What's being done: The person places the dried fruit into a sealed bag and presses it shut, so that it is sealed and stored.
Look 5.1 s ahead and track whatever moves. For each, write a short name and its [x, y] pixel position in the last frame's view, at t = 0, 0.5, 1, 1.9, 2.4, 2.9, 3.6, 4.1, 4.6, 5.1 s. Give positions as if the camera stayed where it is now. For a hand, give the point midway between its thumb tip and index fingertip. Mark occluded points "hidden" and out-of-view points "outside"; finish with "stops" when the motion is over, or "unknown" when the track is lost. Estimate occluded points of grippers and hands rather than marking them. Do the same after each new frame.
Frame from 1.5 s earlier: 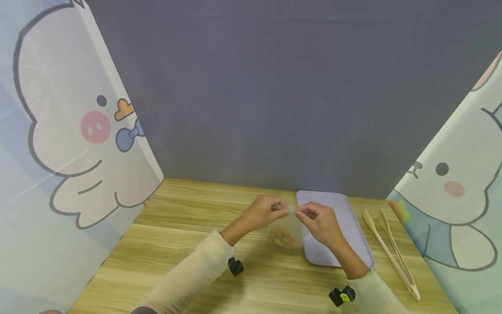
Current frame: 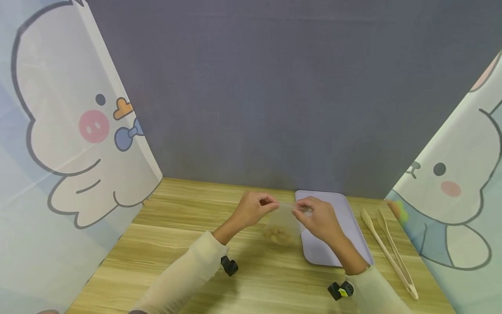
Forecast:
clear zip bag of dried fruit: [282, 226] [282, 227] [277, 227] [279, 224] [279, 242] [278, 248] [277, 245] [276, 250] [274, 256] [273, 258]
left hand: [280, 210] [281, 210] [276, 211] [268, 210] [262, 228] [262, 226] [263, 221] [265, 230] [261, 240] [260, 243]
right hand: [295, 212] [282, 210] [295, 219] [314, 220] [309, 233] [303, 233] [297, 223] [292, 235] [288, 246] [286, 247]

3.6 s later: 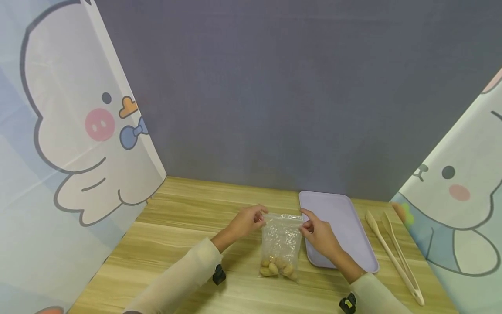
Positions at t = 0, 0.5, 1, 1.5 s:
clear zip bag of dried fruit: [281, 247] [279, 251] [277, 257] [276, 259]
left hand: [267, 222] [268, 231] [265, 241] [263, 244]
right hand: [301, 224] [296, 237] [292, 247] [290, 249]

